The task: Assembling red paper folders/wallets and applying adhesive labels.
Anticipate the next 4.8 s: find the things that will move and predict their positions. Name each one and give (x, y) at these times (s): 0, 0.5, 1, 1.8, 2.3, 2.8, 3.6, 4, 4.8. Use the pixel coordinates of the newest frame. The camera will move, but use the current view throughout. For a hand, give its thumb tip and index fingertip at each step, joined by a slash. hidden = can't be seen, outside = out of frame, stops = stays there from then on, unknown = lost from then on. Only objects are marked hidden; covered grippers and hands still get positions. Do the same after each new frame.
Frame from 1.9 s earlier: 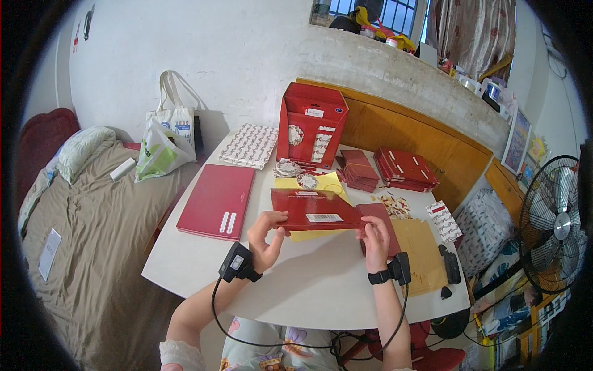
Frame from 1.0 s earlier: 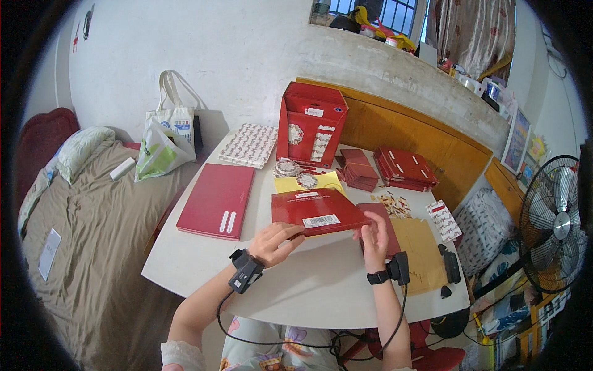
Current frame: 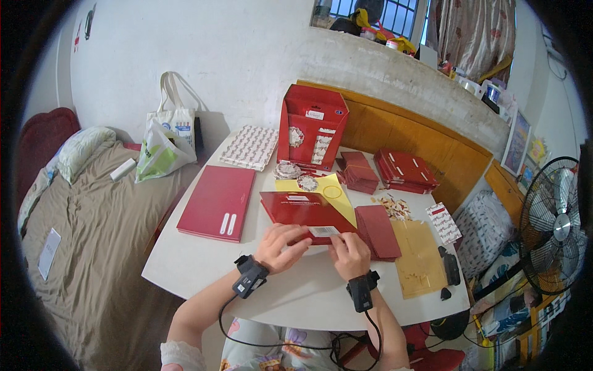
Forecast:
red money wallet box: (306, 214) (315, 204) (302, 219) (311, 224) (313, 222) stops
left hand: (304, 249)/(310, 244) (313, 265)/(322, 242) (302, 262)/(309, 253) (303, 265)/(304, 260) (305, 261)/(305, 257) (301, 260)/(300, 258) (292, 257)/(289, 254) (284, 255)/(282, 253) (278, 253)/(277, 251)
right hand: (332, 242)/(334, 237) (336, 238)/(350, 233) (323, 252)/(331, 258) (323, 264)/(321, 260) (320, 261)/(322, 259) (327, 260)/(327, 258) (338, 258)/(340, 255) (337, 257)/(340, 257) (348, 257)/(349, 257)

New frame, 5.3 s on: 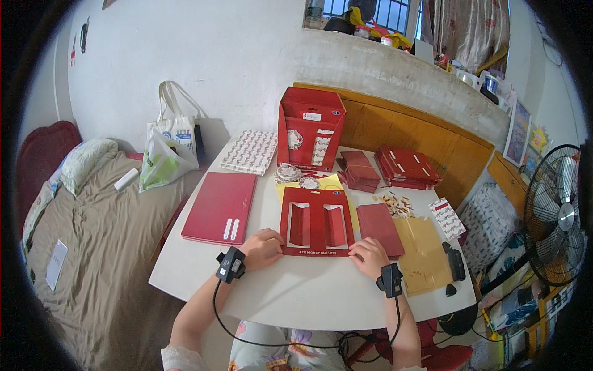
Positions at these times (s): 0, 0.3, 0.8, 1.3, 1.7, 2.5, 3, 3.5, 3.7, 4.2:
left hand: (279, 253)/(277, 251) (278, 255)/(277, 251) (279, 253)/(278, 249) (290, 255)/(288, 252) (289, 255)/(287, 252) (302, 255)/(301, 252) (304, 258)/(302, 253) (306, 258)/(304, 255) stops
right hand: (352, 256)/(353, 254) (355, 255)/(357, 254) (355, 253)/(356, 252) (345, 254)/(347, 252) (343, 254)/(345, 253) (330, 257)/(332, 256) (329, 258)/(330, 256) (323, 258)/(325, 256) (323, 258)/(325, 256) (319, 260)/(319, 254)

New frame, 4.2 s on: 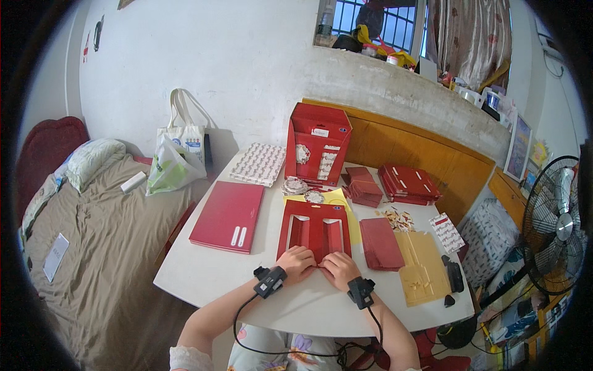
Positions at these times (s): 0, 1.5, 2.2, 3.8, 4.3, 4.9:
left hand: (312, 269)/(313, 265) (295, 270)/(294, 266) (295, 267)/(294, 263) (287, 267)/(286, 264) stops
right hand: (323, 270)/(323, 265) (331, 273)/(332, 270) (337, 270)/(338, 267) (345, 270)/(349, 269) (347, 267)/(350, 267) unknown

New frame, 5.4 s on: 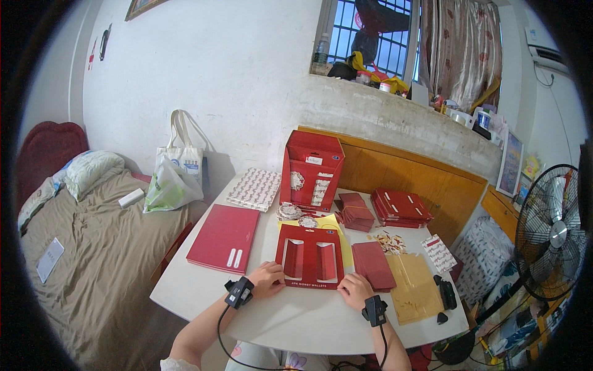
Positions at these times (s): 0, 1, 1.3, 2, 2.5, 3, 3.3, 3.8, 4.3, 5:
left hand: (282, 286)/(280, 283) (278, 284)/(277, 282) (279, 283)/(277, 282) (282, 287)/(280, 281) (286, 288)/(288, 282) (292, 290)/(291, 285) (293, 289)/(291, 287) (301, 292)/(302, 287) stops
right hand: (340, 288)/(342, 288) (342, 288)/(343, 286) (342, 287)/(344, 287) (341, 288)/(345, 285) (328, 291)/(328, 284) (324, 291)/(324, 288) (326, 290)/(325, 288) (316, 292)/(316, 288) stops

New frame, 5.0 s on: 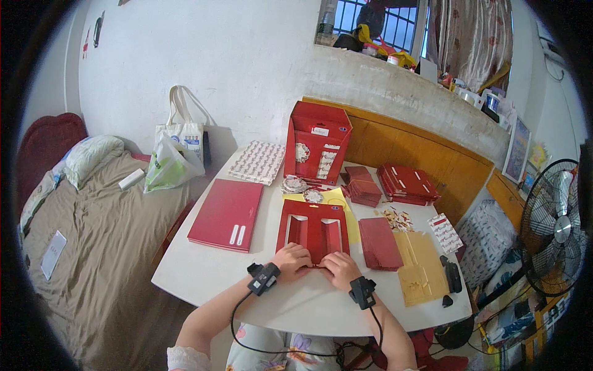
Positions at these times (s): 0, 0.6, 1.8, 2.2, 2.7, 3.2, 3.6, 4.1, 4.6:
left hand: (307, 270)/(308, 265) (296, 266)/(293, 264) (281, 265)/(280, 262) (276, 264)/(275, 261) (277, 263)/(274, 262) (278, 266)/(279, 256) (279, 265)/(280, 252) (283, 266)/(285, 254) (284, 262)/(284, 251)
right hand: (322, 269)/(323, 267) (329, 268)/(330, 267) (346, 269)/(349, 267) (350, 268)/(352, 267) (350, 267)/(351, 267) (347, 269)/(352, 264) (340, 271)/(340, 260) (337, 268)/(340, 260) (335, 266)/(340, 257)

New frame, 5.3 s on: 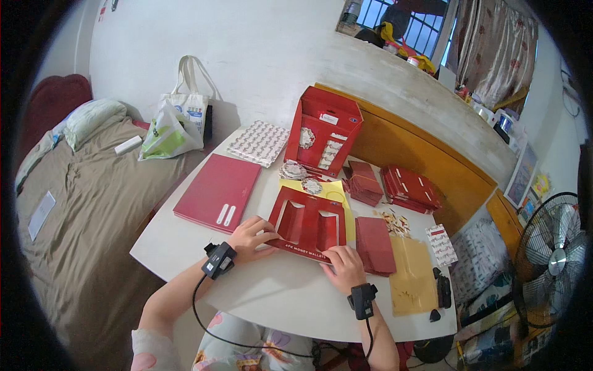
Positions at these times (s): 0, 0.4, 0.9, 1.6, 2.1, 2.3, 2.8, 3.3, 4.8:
red money wallet box: (308, 224) (309, 224) (309, 223) (309, 223) (322, 211) (325, 204) (312, 218) (310, 231) (283, 189)
left hand: (274, 249)/(278, 237) (274, 250)/(280, 238) (274, 249)/(281, 232) (272, 248)/(279, 230) (269, 244)/(267, 209) (271, 251)/(275, 215) (277, 264)/(287, 226) (279, 272)/(296, 240) (257, 223)/(262, 202)
right hand: (323, 263)/(326, 254) (325, 261)/(326, 256) (324, 263)/(325, 254) (322, 263)/(324, 254) (330, 255)/(337, 248) (327, 255)/(336, 248) (299, 267)/(305, 260) (296, 272)/(304, 274) (290, 244)/(302, 229)

